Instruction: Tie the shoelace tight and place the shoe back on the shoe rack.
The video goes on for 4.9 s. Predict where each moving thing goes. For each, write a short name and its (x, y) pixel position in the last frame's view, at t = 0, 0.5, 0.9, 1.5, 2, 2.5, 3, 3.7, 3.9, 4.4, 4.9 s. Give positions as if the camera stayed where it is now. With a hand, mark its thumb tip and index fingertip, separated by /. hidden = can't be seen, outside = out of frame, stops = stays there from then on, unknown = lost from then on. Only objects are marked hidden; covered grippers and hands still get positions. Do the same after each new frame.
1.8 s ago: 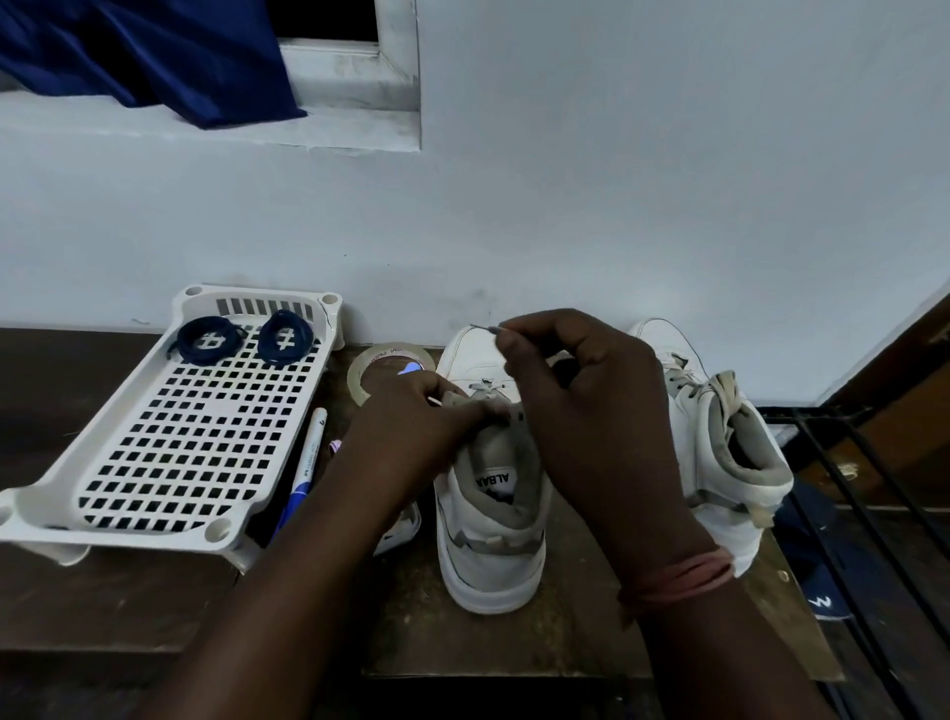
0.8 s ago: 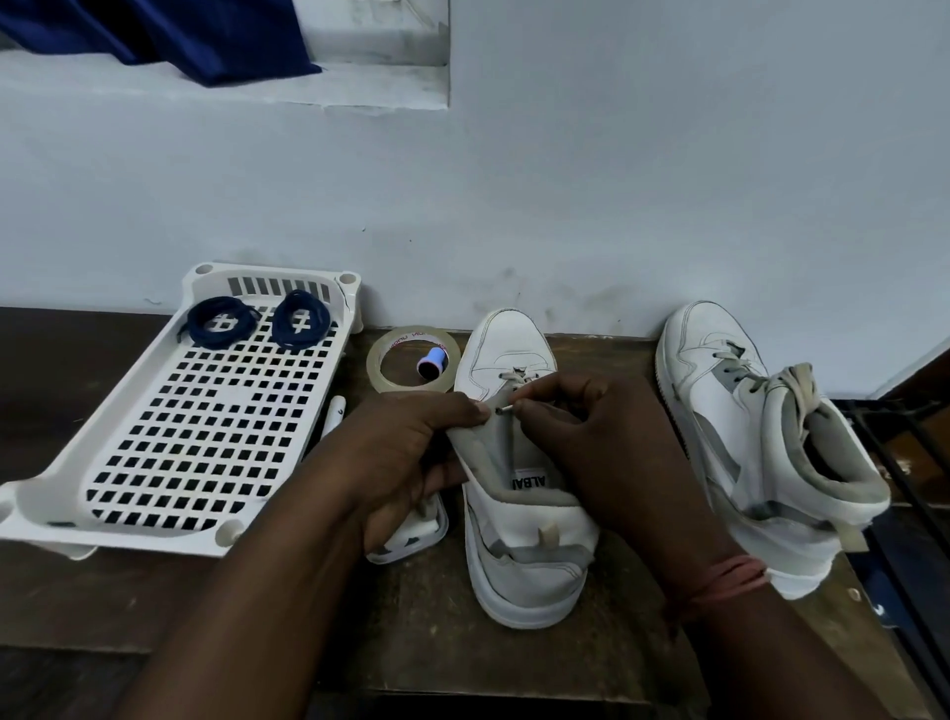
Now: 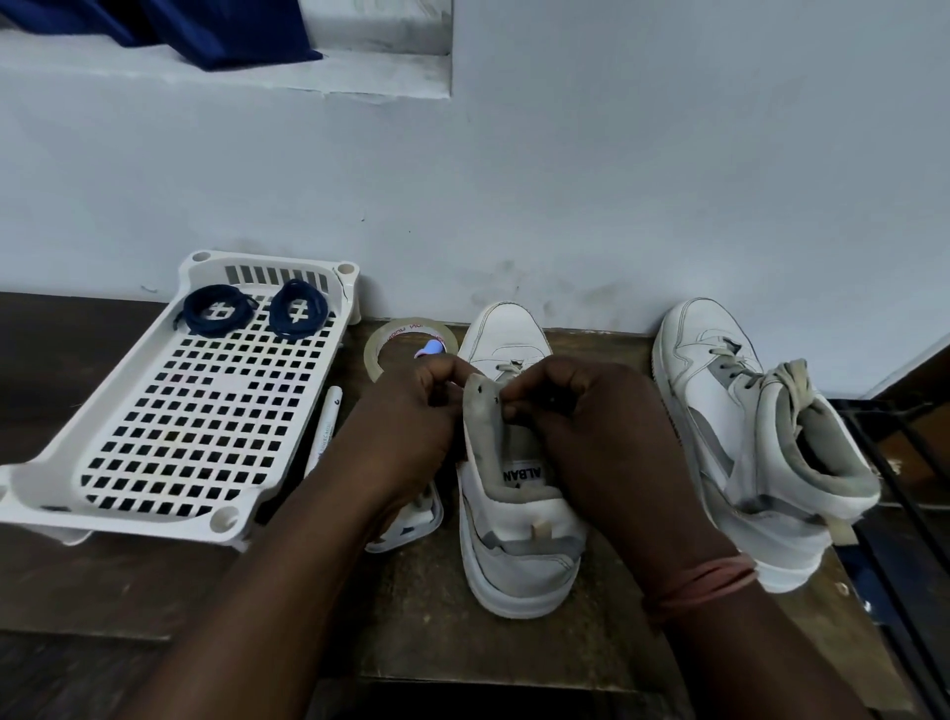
beige shoelace: (506, 383) (457, 388) (485, 394) (451, 406) (446, 405) (440, 396) (461, 395) (435, 342) (468, 266) (513, 361) (513, 347)
left hand: (485, 411)/(497, 396) (392, 339)/(414, 341) (466, 401)/(452, 449) (390, 331)/(396, 387) (433, 360)/(425, 383) (393, 400)/(396, 425) (468, 400)/(457, 389) (445, 254)/(495, 266) (447, 241)/(507, 198) (348, 271)/(356, 251) (498, 319)/(530, 280)
right hand: (519, 410)/(502, 406) (506, 394)/(578, 378) (540, 389)/(572, 384) (561, 394)/(572, 383) (565, 395)/(569, 388) (562, 399)/(564, 394) (560, 398)/(564, 393) (491, 322)/(495, 329) (486, 334)/(485, 309) (662, 275)/(640, 254) (628, 285)/(602, 258)

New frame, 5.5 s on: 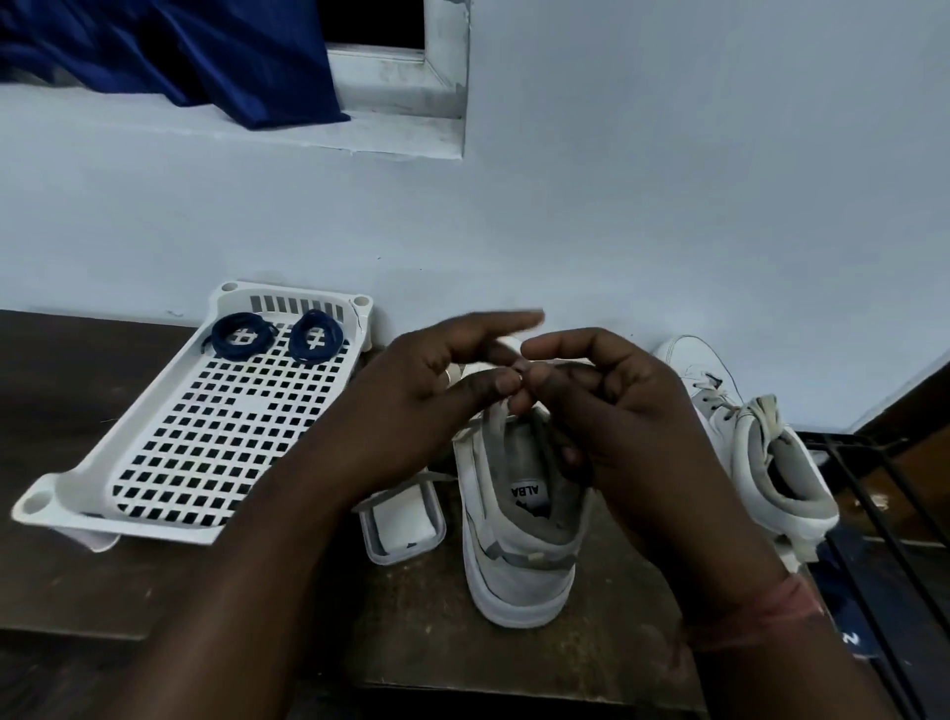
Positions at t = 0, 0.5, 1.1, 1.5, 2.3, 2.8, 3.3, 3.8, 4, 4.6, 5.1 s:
beige shoelace: (512, 374) (522, 363) (539, 424) (535, 415) (581, 404) (531, 417) (532, 414) (515, 409) (518, 408) (512, 399) (604, 382)
left hand: (513, 384)/(538, 330) (536, 369)/(536, 312) (536, 412)/(534, 417) (538, 412)/(537, 420) (545, 424)/(505, 368) (539, 424)/(490, 366) (515, 411)/(497, 405) (462, 372)/(491, 418) (479, 429)/(486, 448) (456, 406)/(450, 419) (556, 342)/(555, 377)
right hand: (539, 370)/(531, 361) (571, 372)/(553, 354) (555, 428)/(544, 434) (573, 384)/(552, 431) (737, 329)/(736, 321) (713, 321)/(709, 355) (645, 333)/(663, 420) (578, 420)/(563, 397) (564, 431)/(568, 458) (618, 403)/(637, 431) (647, 320)/(600, 347)

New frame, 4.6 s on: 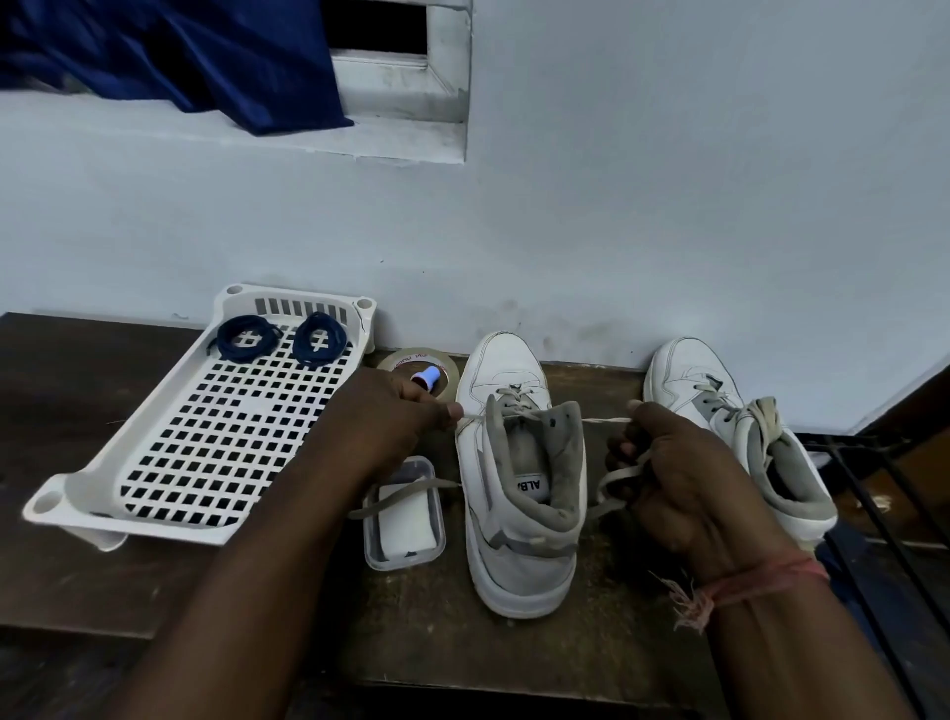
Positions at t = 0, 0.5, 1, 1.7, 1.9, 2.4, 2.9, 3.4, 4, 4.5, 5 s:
beige shoelace: (514, 401) (604, 385) (577, 387) (523, 366) (531, 397) (520, 402) (513, 404) (510, 399) (452, 431) (447, 423) (446, 409)
left hand: (459, 408)/(453, 420) (556, 346)/(555, 379) (521, 367)/(539, 355) (541, 375)/(516, 358) (546, 366)/(496, 364) (484, 425)/(495, 429) (489, 406)/(505, 415) (491, 416)/(499, 419) (437, 383)/(429, 415) (390, 318)/(383, 344) (409, 345)/(355, 371)
right hand: (619, 405)/(638, 432) (646, 323)/(600, 350) (621, 355)/(637, 340) (547, 399)/(520, 339) (565, 384)/(534, 349) (528, 408)/(520, 405) (516, 422)/(511, 423) (509, 416)/(500, 415) (540, 401)/(573, 399) (550, 402)/(568, 414) (553, 404)/(567, 416)

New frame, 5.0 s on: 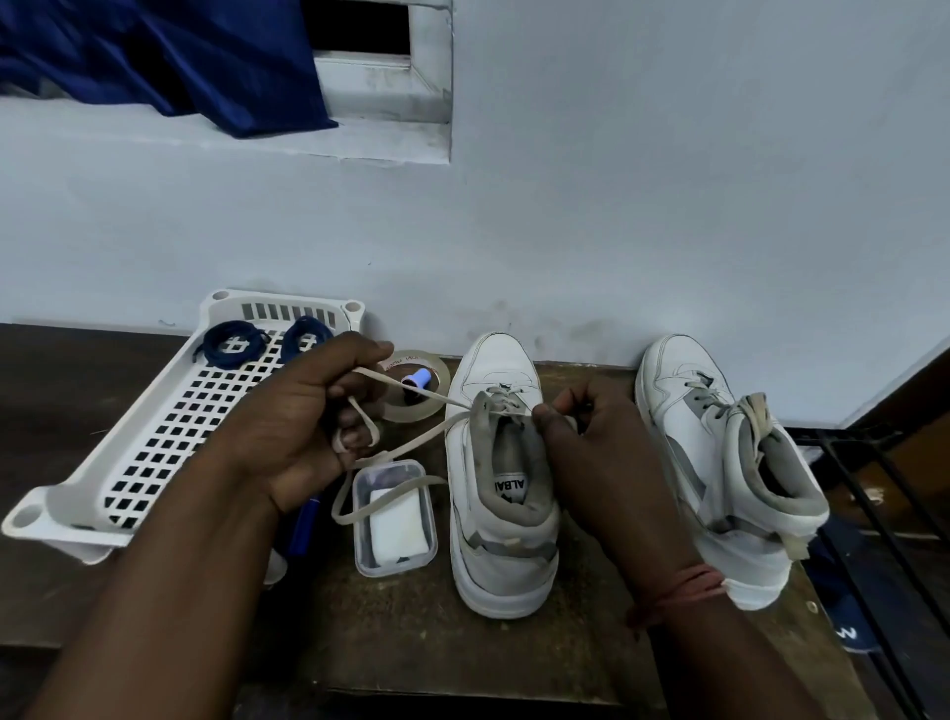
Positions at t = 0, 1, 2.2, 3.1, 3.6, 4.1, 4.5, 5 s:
beige shoelace: (433, 413) (443, 400) (522, 379) (532, 424) (524, 411) (522, 412) (546, 421) (518, 410)
left hand: (395, 348)/(340, 375) (412, 287)/(418, 353) (519, 362)/(537, 319) (532, 411)/(526, 418) (538, 410)/(526, 410) (521, 417)/(475, 364) (513, 408)/(474, 373) (496, 408)/(491, 403)
right hand: (543, 405)/(557, 417) (513, 362)/(524, 385) (561, 360)/(555, 369) (555, 403)/(539, 432) (539, 434)/(526, 442) (594, 391)/(572, 371) (704, 328)/(724, 363) (584, 368)/(616, 422)

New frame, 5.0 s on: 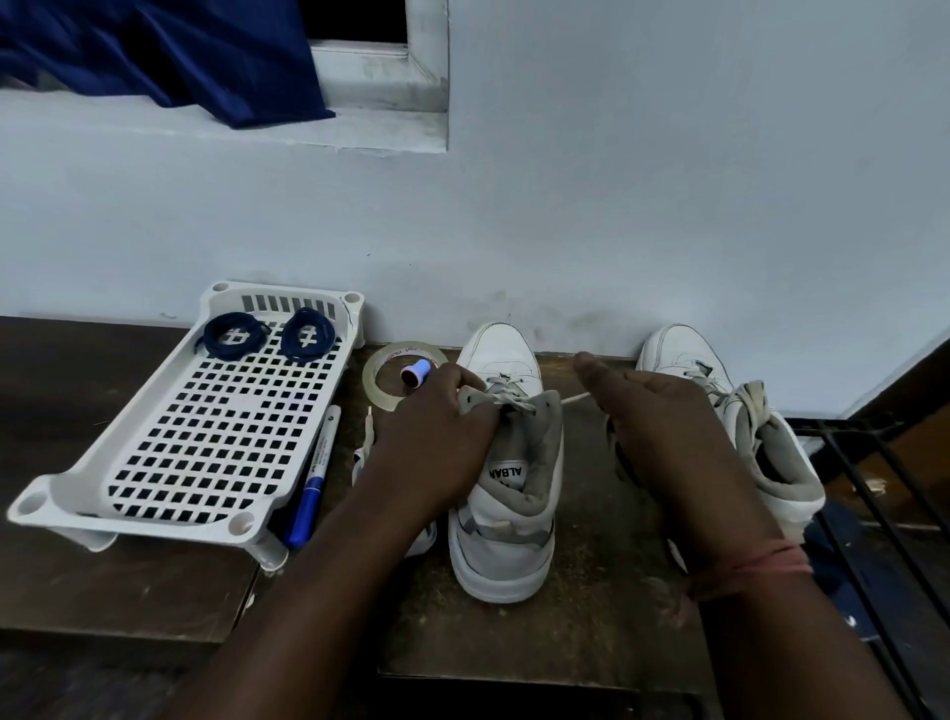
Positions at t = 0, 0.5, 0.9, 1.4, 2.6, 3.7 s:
beige shoelace: (517, 398) (506, 393) (505, 391) (502, 389) (490, 386) (469, 392)
left hand: (495, 397)/(490, 392) (496, 385)/(468, 411) (455, 385)/(434, 408) (454, 378)/(435, 408) (479, 382)/(487, 389) (468, 427)/(448, 449)
right hand: (582, 356)/(613, 409) (562, 384)/(609, 426) (599, 390)/(630, 430) (590, 386)/(625, 429) (498, 392)/(488, 393) (514, 408)/(545, 413)

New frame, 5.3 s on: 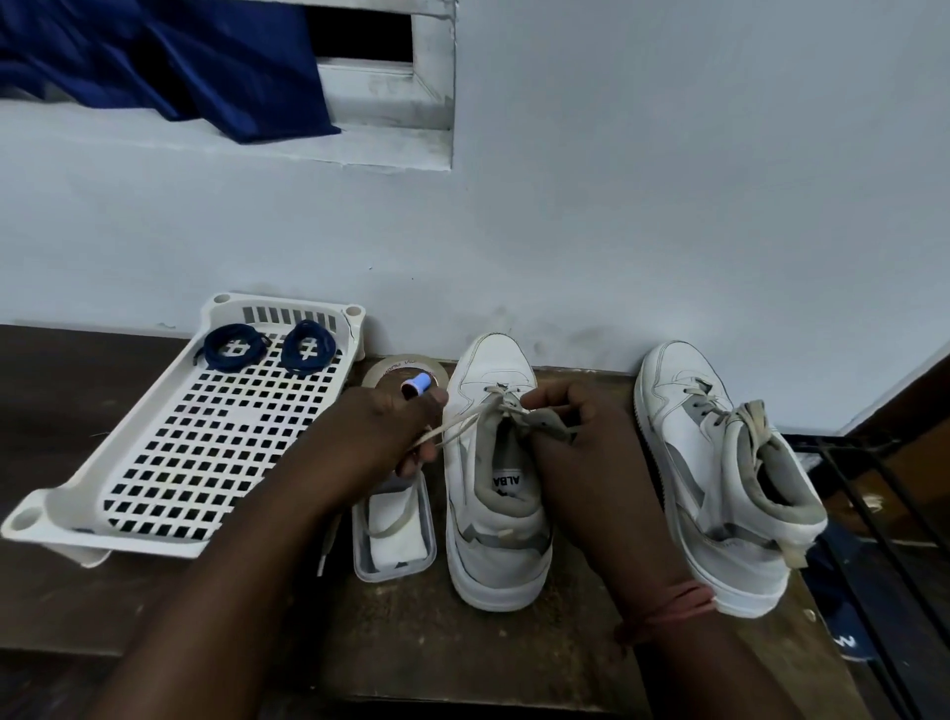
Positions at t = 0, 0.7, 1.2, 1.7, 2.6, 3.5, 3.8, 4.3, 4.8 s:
beige shoelace: (468, 417) (470, 419) (425, 386) (469, 338) (496, 384) (500, 410) (498, 408) (529, 409) (537, 419)
left hand: (451, 385)/(430, 458) (460, 440)/(406, 352) (368, 282)/(364, 336) (412, 299)/(469, 280) (464, 310)/(416, 407) (526, 397)/(525, 410) (519, 397)/(520, 409) (525, 400)/(526, 412) (535, 406)/(529, 415)
right hand: (527, 431)/(520, 413) (524, 425)/(520, 413) (540, 357)/(544, 366) (508, 369)/(504, 364) (552, 371)/(548, 362) (557, 417)/(526, 424) (557, 419)/(525, 422) (554, 403)/(526, 420) (551, 404)/(525, 422)

